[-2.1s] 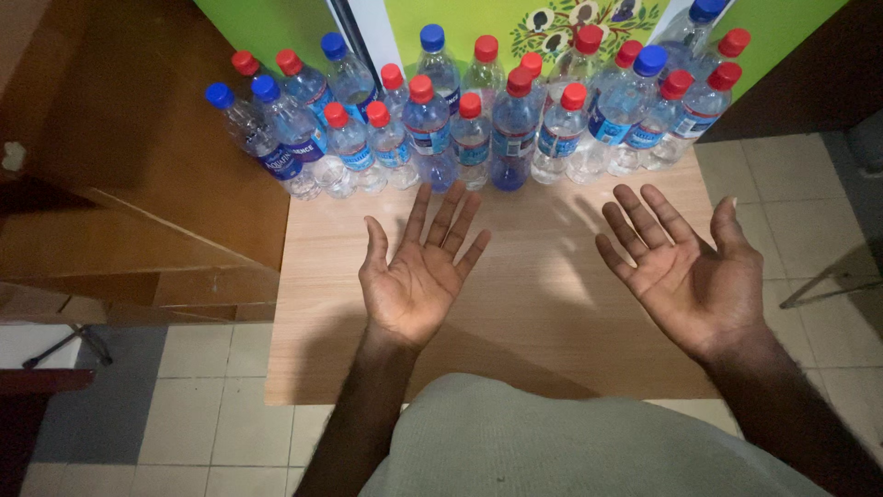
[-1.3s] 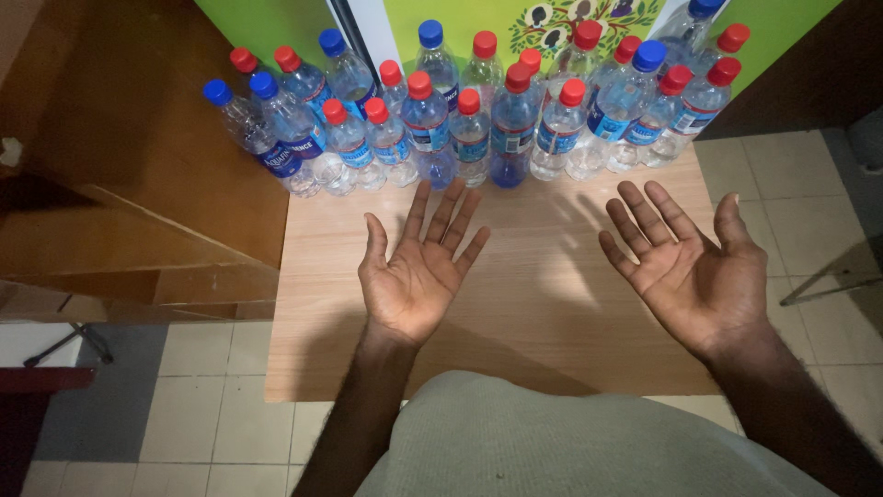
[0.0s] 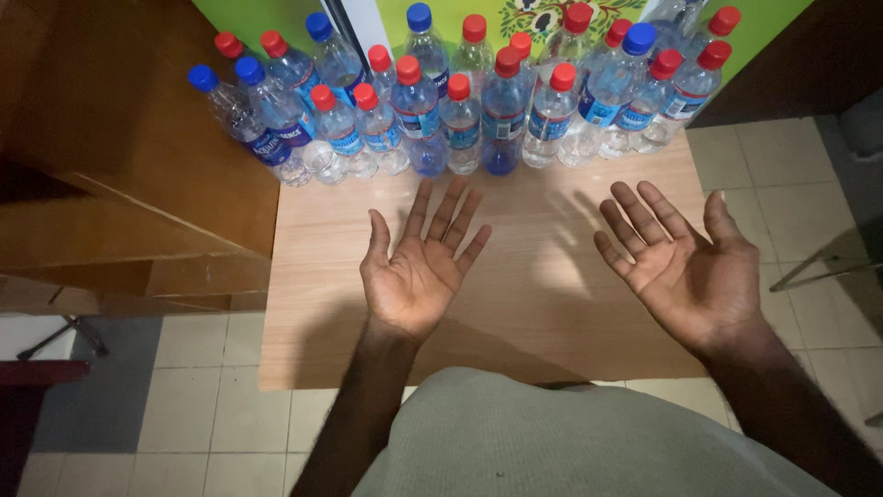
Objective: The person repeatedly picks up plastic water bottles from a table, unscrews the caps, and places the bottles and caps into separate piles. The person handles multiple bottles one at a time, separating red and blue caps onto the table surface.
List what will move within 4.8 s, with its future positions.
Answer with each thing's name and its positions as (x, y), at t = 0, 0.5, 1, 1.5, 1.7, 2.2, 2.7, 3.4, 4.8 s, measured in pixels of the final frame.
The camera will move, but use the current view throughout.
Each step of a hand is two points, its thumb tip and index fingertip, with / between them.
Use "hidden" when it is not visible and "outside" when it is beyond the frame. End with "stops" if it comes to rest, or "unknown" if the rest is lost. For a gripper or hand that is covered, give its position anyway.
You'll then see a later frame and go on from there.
tall clear bottle with blue label: (602, 104) (602, 104) (602, 104) (602, 104) (602, 104) (602, 104) (569, 118) (671, 160) (720, 155)
blue bottle cap: (639, 37) (639, 37) (639, 37) (639, 37) (639, 37) (639, 37) (596, 74) (690, 113) (734, 125)
left hand: (366, 208)/(433, 176) (349, 220)/(410, 183) (339, 245)/(397, 209) (367, 205)/(423, 181) (368, 197)/(426, 175) (361, 192)/(421, 169) (389, 201)/(446, 169) (650, 200)/(628, 142) (735, 178)/(716, 123)
right hand: (721, 191)/(637, 186) (662, 192)/(597, 195) (597, 211)/(554, 215) (584, 207)/(557, 209) (575, 213)/(553, 208) (599, 91)/(624, 51) (580, 97)/(583, 73) (669, 133)/(676, 102) (709, 137)/(749, 122)

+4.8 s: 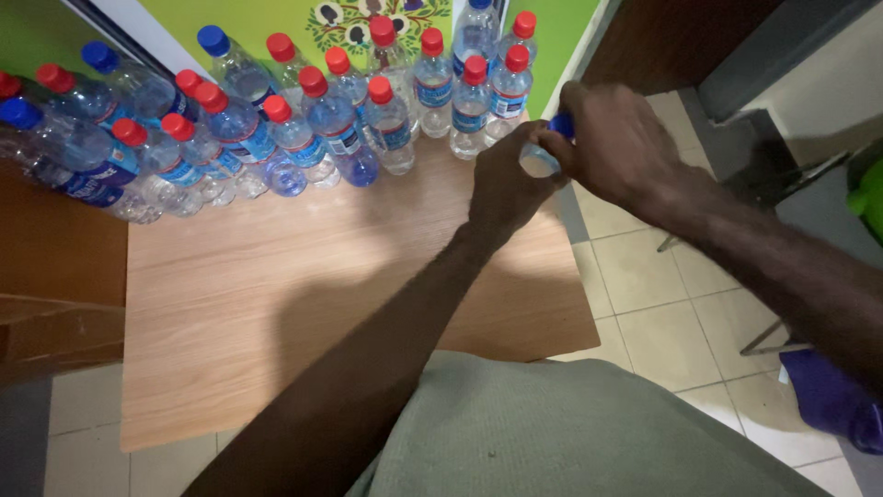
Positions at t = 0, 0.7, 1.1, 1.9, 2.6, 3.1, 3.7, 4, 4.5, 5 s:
tall clear bottle with blue label: (539, 162) (547, 173) (547, 189) (502, 214) (548, 213) stops
blue bottle cap: (561, 127) (571, 138) (569, 153) (506, 209) (385, 285) (355, 303) hidden hidden hidden hidden
small clear bottle with light blue label: (469, 113) (469, 113) (469, 113) (469, 113) (469, 113) (455, 115) (450, 162) (405, 214) (362, 318) (367, 325)
red bottle cap: (475, 68) (475, 68) (475, 68) (475, 68) (475, 68) (453, 104) (426, 148) (412, 171) (353, 274) (381, 310)
left hand: (571, 175)/(548, 126) (577, 187)/(563, 140) (575, 204)/(558, 153) (539, 228)/(487, 143) (389, 302)/(387, 280) (353, 319)/(361, 297) (425, 231)/(380, 179) (445, 233)/(398, 168) (396, 317)/(380, 257) (392, 351)/(402, 280)
right hand: (538, 142)/(568, 125) (566, 170)/(564, 125) (565, 170)/(557, 150) (526, 242)/(516, 198) (399, 275)/(409, 260) (457, 77)/(473, 50) (452, 117)/(481, 118) (400, 188)/(430, 171) (354, 292)/(363, 262) (397, 313)/(353, 311)

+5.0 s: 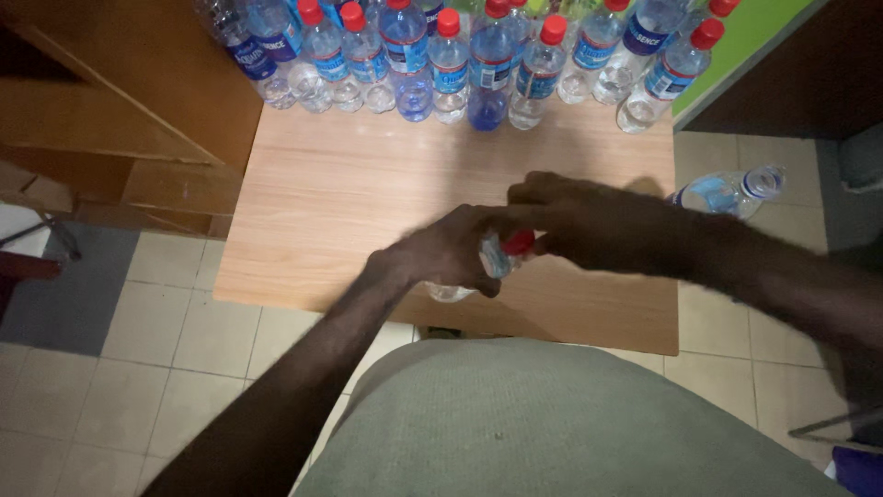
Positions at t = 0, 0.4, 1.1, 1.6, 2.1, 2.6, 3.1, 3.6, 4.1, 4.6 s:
small clear bottle with light blue label: (483, 258) (488, 246) (417, 235) (358, 230) (219, 157) (207, 144) (206, 142) (219, 142) stops
red bottle cap: (519, 243) (510, 230) (431, 216) (459, 246) (475, 263) (469, 258) stops
small clear bottle with light blue label: (666, 81) (666, 81) (666, 81) (666, 81) (666, 81) (666, 81) (666, 81) (659, 85) (645, 106) (569, 176)
red bottle cap: (708, 32) (708, 32) (708, 32) (708, 32) (708, 32) (708, 32) (708, 32) (701, 38) (684, 66) (600, 124)
left hand: (491, 293)/(519, 230) (504, 277)/(519, 220) (442, 265)/(440, 210) (383, 253)/(380, 204) (248, 158)/(199, 131) (245, 144)/(189, 120) (237, 147)/(187, 121) (216, 170)/(186, 171) (365, 165)/(360, 149) (564, 187)/(542, 98)
right hand: (520, 255)/(481, 238) (499, 216)/(521, 210) (430, 230)/(439, 218) (424, 206)/(396, 209) (480, 267)/(474, 258) (463, 267)/(465, 250) (481, 234)/(473, 218) (690, 49)/(736, 19) (659, 90)/(679, 68) (576, 145)/(604, 138)

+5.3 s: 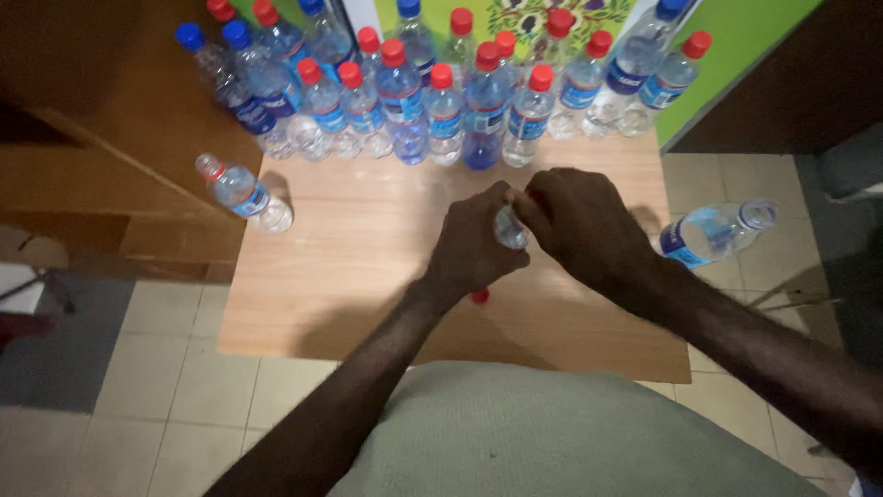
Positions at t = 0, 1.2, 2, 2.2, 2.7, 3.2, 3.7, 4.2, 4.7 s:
small clear bottle with light blue label: (508, 229) (436, 272) (322, 264) (243, 256) (222, 240) stops
red bottle cap: (531, 203) (457, 238) (517, 251) (521, 294) (508, 303) (516, 311) stops
small clear bottle with light blue label: (527, 121) (527, 121) (527, 121) (527, 121) (527, 121) (527, 121) (527, 121) (539, 142) (512, 207)
red bottle cap: (541, 77) (541, 77) (541, 77) (541, 77) (541, 77) (541, 77) (541, 77) (557, 113) (534, 155)
left hand: (525, 252)/(519, 210) (467, 297)/(460, 237) (348, 277)/(325, 230) (271, 254)/(228, 225) (246, 229)/(196, 217) (250, 269)/(217, 288) (394, 224)/(396, 210) (498, 178)/(493, 160) (549, 225)/(516, 154)
right hand: (513, 198)/(538, 213) (460, 260)/(459, 233) (516, 251)/(505, 245) (517, 294)/(517, 286) (516, 321)/(514, 297) (530, 172)/(541, 155) (546, 101)/(588, 53) (546, 118)/(578, 98) (513, 161)/(552, 166)

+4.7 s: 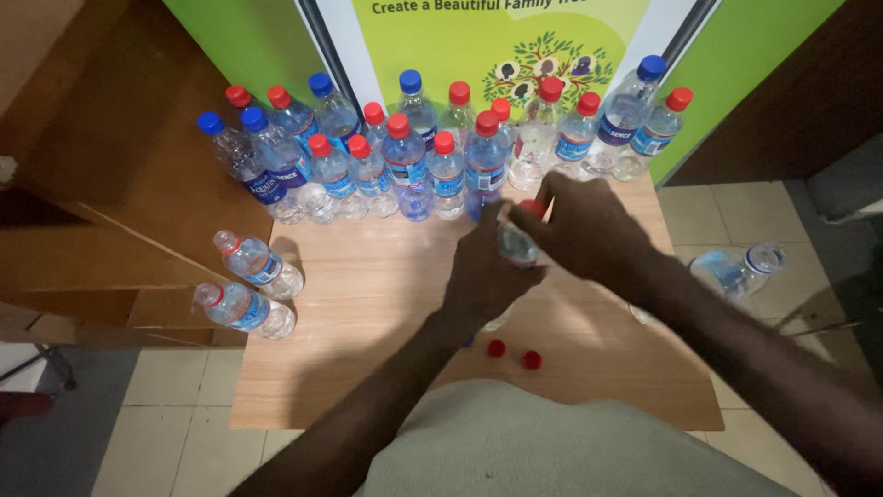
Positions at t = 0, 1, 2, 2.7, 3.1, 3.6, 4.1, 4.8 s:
small clear bottle with light blue label: (513, 255) (471, 321) (451, 314) (256, 348) (221, 349) (231, 346) stops
red bottle cap: (530, 210) (492, 276) (465, 278) (525, 323) (521, 324) (526, 329) stops
red bottle cap: (486, 123) (486, 123) (486, 123) (486, 123) (486, 123) (486, 123) (486, 123) (493, 140)
left hand: (549, 272)/(514, 209) (495, 337)/(505, 285) (481, 333)/(470, 271) (284, 339)/(234, 324) (242, 333)/(188, 332) (253, 332)/(193, 335) (375, 330)/(385, 318) (477, 211)/(466, 197)
right hand: (511, 216)/(547, 218) (523, 278)/(481, 273) (479, 292)/(461, 281) (532, 333)/(532, 321) (534, 338)/(528, 324) (527, 320)/(526, 297) (486, 179)/(501, 178) (487, 159)/(495, 129)

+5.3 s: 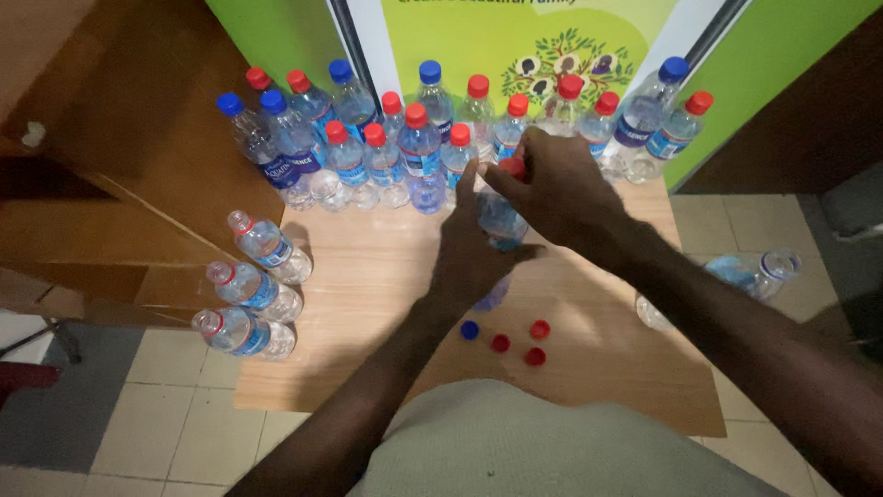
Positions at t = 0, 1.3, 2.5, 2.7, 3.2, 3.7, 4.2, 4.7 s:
tall blue-tinted bottle: (501, 231) (480, 312) (484, 340) (483, 337) (486, 317) (478, 328) (463, 322) (455, 327)
red bottle cap: (512, 168) (525, 270) (532, 265) (534, 265) (526, 276) (518, 286) (502, 277) (499, 284)
left hand: (542, 254)/(473, 161) (500, 341)/(502, 280) (514, 363)/(538, 314) (513, 365)/(533, 308) (514, 333)/(511, 275) (527, 360)/(520, 289) (502, 346)/(496, 284) (493, 352)/(487, 296)
right hand: (486, 177)/(527, 178) (511, 275)/(544, 283) (519, 262)/(550, 282) (521, 279)/(537, 266) (511, 265)/(523, 264) (511, 281)/(529, 287) (503, 293)/(492, 274) (499, 298)/(488, 283)

